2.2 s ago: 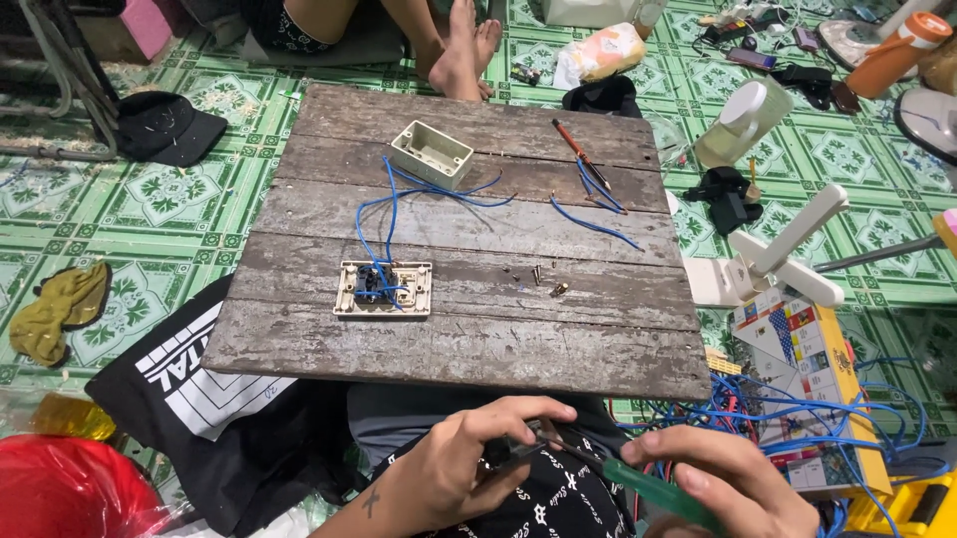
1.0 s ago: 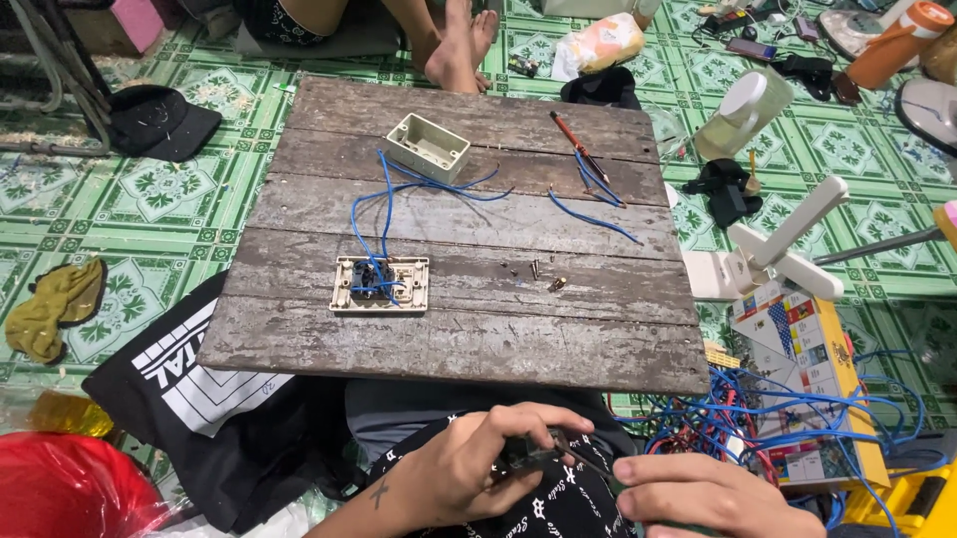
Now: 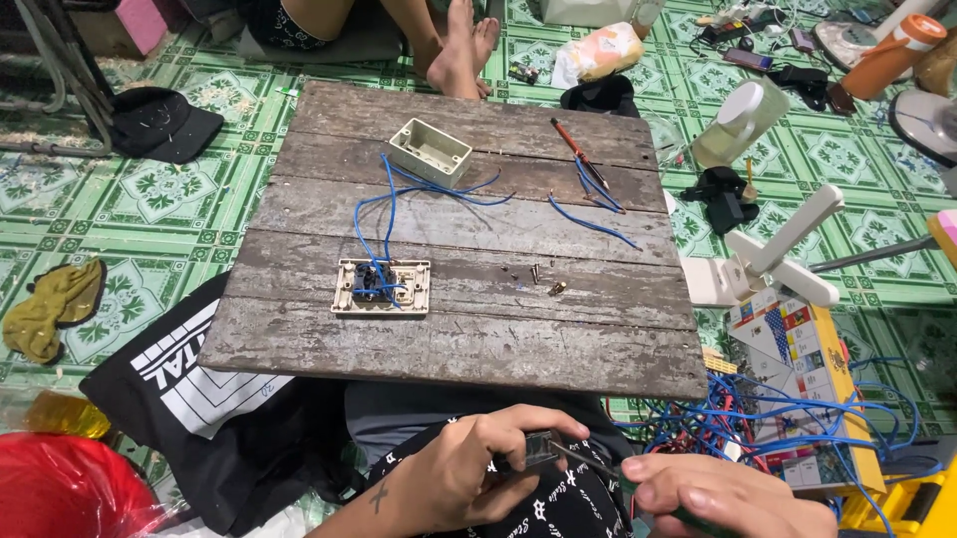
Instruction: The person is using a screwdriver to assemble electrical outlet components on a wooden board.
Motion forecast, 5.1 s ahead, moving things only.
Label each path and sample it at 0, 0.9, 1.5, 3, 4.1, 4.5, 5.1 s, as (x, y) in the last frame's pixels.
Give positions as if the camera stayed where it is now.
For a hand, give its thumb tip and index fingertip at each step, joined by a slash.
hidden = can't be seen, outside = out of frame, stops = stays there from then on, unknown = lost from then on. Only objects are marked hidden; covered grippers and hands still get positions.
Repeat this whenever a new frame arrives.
small black outlet module: (534, 451) (539, 446) (551, 466) (548, 460) (541, 446) (528, 412) (512, 411)
green-handled screwdriver: (622, 480) (628, 479) (622, 482) (621, 487) (613, 468) (617, 432) (590, 423)
left hand: (544, 487)/(510, 457) (548, 479)/(519, 453) (542, 501)/(525, 474) (551, 489)/(519, 448) (543, 474)/(524, 433) (543, 441)/(542, 403) (542, 446)/(534, 386)
right hand: (659, 530)/(692, 489) (655, 524)/(686, 477) (677, 528)/(695, 492) outside/(676, 533) (677, 532)/(668, 507) (630, 453)/(629, 432) (544, 433)/(529, 397)

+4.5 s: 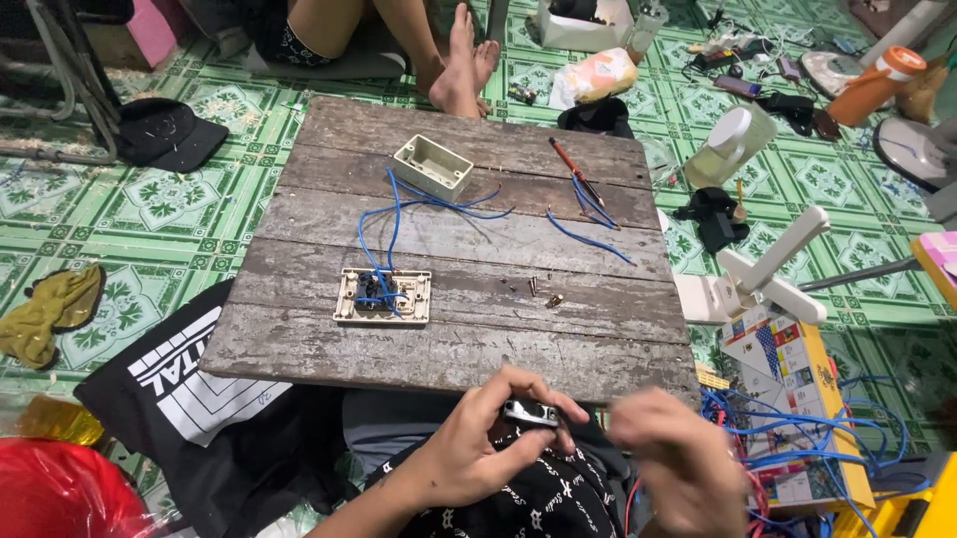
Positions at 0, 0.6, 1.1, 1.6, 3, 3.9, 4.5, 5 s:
small black outlet module: (531, 412) (515, 412) (505, 414) (519, 425) (521, 397) (521, 418) stops
green-handled screwdriver: (616, 435) (590, 425) (664, 467) (613, 476) hidden (624, 455) (613, 459) (602, 452)
left hand: (545, 441)/(544, 404) (544, 446)/(536, 388) (539, 444)/(538, 397) (541, 451)/(548, 409) (535, 423)/(553, 389) (528, 451)/(534, 383) (543, 448)/(547, 392) (544, 450)/(539, 396)
right hand: (629, 456)/(628, 434) (545, 435)/(531, 399) (687, 488)/(693, 481) (615, 492)/(597, 490) (610, 477)/(601, 481) (633, 479)/(641, 446) (603, 481)/(623, 476) (593, 487)/(623, 465)

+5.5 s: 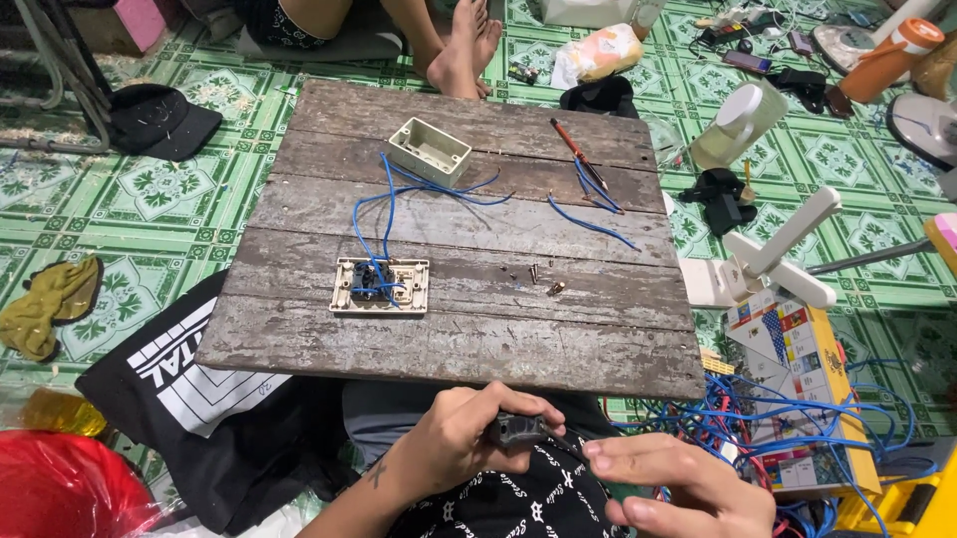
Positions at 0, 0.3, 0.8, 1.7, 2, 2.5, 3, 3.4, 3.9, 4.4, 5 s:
small black outlet module: (517, 430) (513, 424) (519, 421) (529, 449) (529, 457) (522, 446) (517, 439) (515, 436) (516, 428) (518, 439) (515, 442)
green-handled screwdriver: (607, 478) (627, 466) (615, 458) (615, 491) (608, 499) (602, 490) (611, 482) (616, 470) (616, 481) (607, 482) (604, 492)
left hand: (537, 470)/(538, 412) (539, 452)/(536, 400) (541, 450)/(544, 397) (540, 478)/(549, 426) (545, 489)/(550, 434) (541, 490)/(543, 425) (542, 483)/(542, 423) (538, 469)/(540, 416) (542, 457)/(537, 406) (542, 466)/(536, 413) (539, 476)/(537, 420)
right hand: (626, 513)/(612, 480) (627, 480)/(657, 462) (608, 489)/(631, 462) (628, 531)/(628, 495) (622, 536)/(626, 518) (653, 530)/(624, 530) outside/(690, 533) (678, 525)/(697, 505) (631, 535)/(654, 521) (614, 526)/(641, 523) outside

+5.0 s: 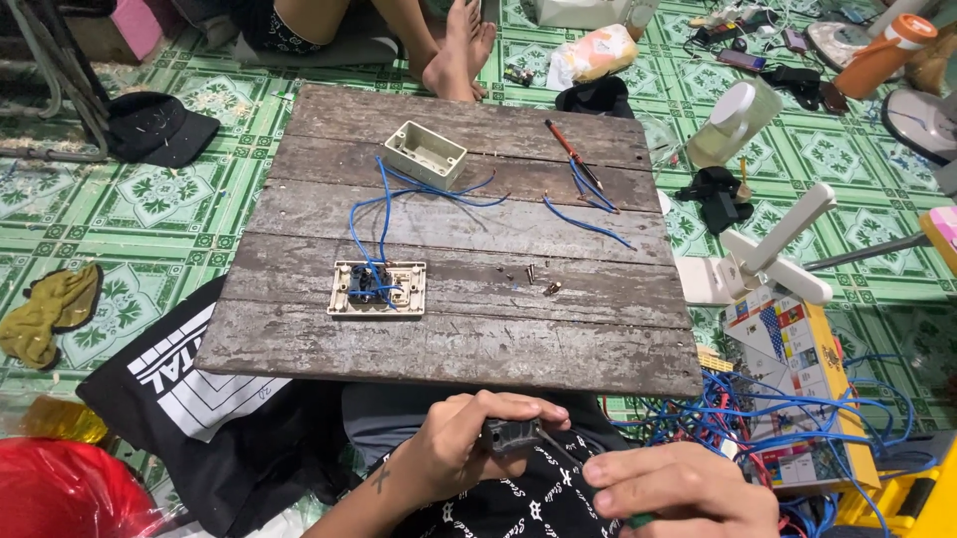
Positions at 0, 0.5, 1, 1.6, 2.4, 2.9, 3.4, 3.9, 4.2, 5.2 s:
small black outlet module: (511, 435) (512, 440) (513, 457) (525, 473) (543, 466) (543, 483) (543, 488) (548, 492) (555, 495) (531, 423)
green-handled screwdriver: (600, 483) (605, 474) (598, 499) (599, 503) (611, 494) (626, 513) (628, 519) (632, 526) (635, 527) (653, 453)
left hand: (536, 468)/(533, 413) (537, 473)/(536, 413) (539, 483)/(535, 431) (552, 496)/(546, 448) (563, 489)/(565, 441) (562, 508)/(561, 454) (559, 518)/(562, 459) (561, 524)/(568, 466) (560, 529)/(573, 468) (537, 459)/(559, 419)
right hand: outside (624, 526)/(650, 512) (651, 535)/(625, 513) outside/(644, 526) (661, 532)/(640, 527) (683, 535)/(668, 519) outside/(668, 528) outside/(675, 532) (686, 532)/(671, 530) (676, 481)/(708, 445)

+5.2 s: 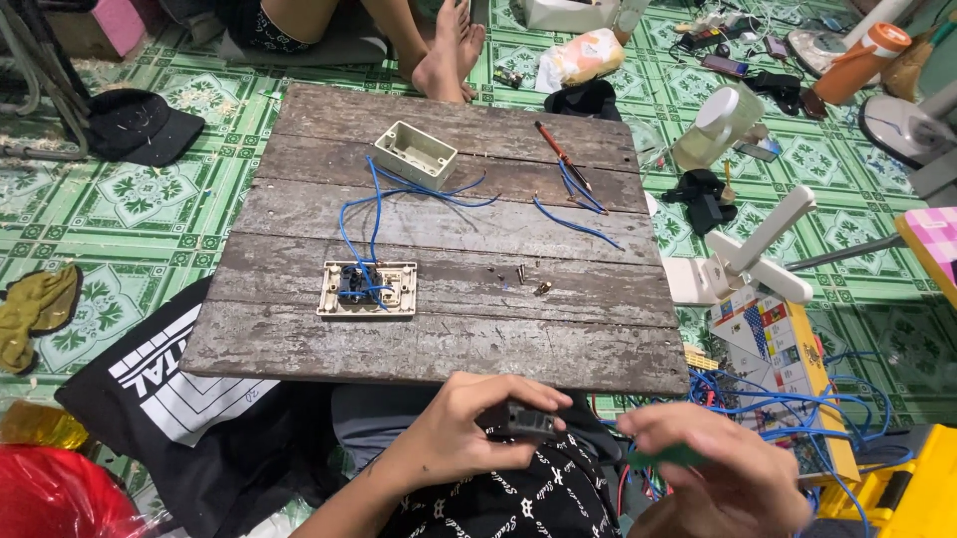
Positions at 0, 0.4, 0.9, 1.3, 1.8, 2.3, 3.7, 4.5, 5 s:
small black outlet module: (523, 420) (507, 391) (512, 383) (509, 392) (509, 388) (514, 403) (514, 435) (513, 428) (517, 421)
green-handled screwdriver: (643, 447) (605, 399) (614, 422) (599, 432) (593, 445) (572, 464) (576, 519) (580, 512) (583, 505)
left hand: (529, 456)/(550, 415) (524, 419)/(541, 362) (528, 430)/(537, 358) (527, 430)/(535, 365) (521, 424)/(531, 349) (520, 428)/(522, 365) (517, 451)/(525, 400) (528, 450)/(521, 389) (535, 441)/(522, 380)
right hand: (665, 474)/(696, 438) (590, 416)/(611, 383) (612, 456)/(663, 420) (588, 468)/(629, 429) (573, 469)/(612, 446) (554, 497)/(591, 502) (609, 537)/(606, 532) (607, 524)/(616, 533) (614, 519)/(604, 512)

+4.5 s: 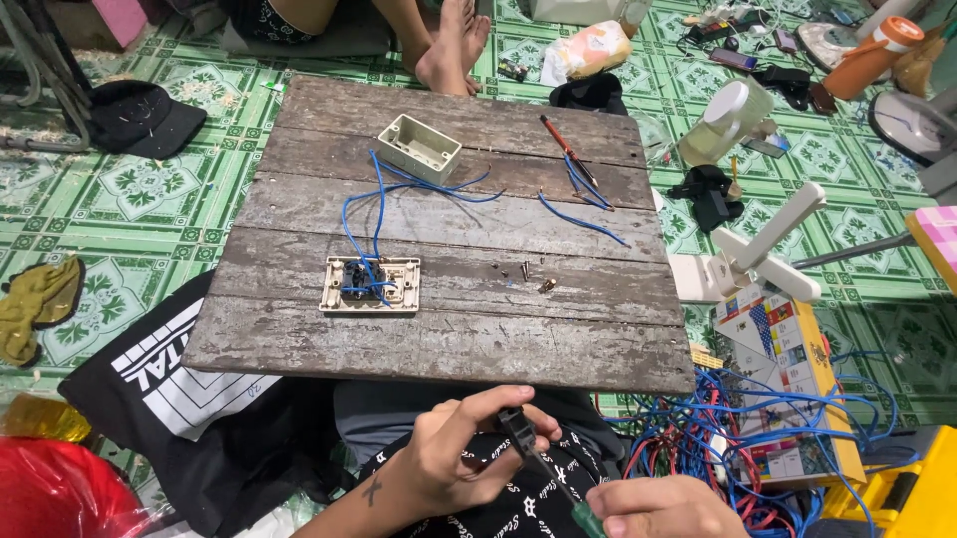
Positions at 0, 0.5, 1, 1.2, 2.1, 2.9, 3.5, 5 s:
small black outlet module: (517, 430) (521, 423) (526, 429) (530, 436) (523, 432) (530, 440) (504, 435) (489, 444)
green-handled screwdriver: (583, 513) (586, 505) (589, 511) (593, 513) (595, 507) (597, 517) (605, 479) (590, 452)
left hand: (532, 453)/(526, 391) (539, 444)/(527, 382) (535, 450)/(534, 388) (533, 454)/(543, 395) (535, 453)/(532, 392) (533, 461)/(543, 399) (541, 446)/(509, 406) (518, 463)/(506, 426)
right hand: (611, 525)/(619, 535) (618, 519)/(607, 512) (619, 521)/(641, 525) (624, 522)/(627, 526) (630, 533)/(644, 516) (620, 516)/outside (618, 522)/(652, 487) (621, 487)/(601, 445)

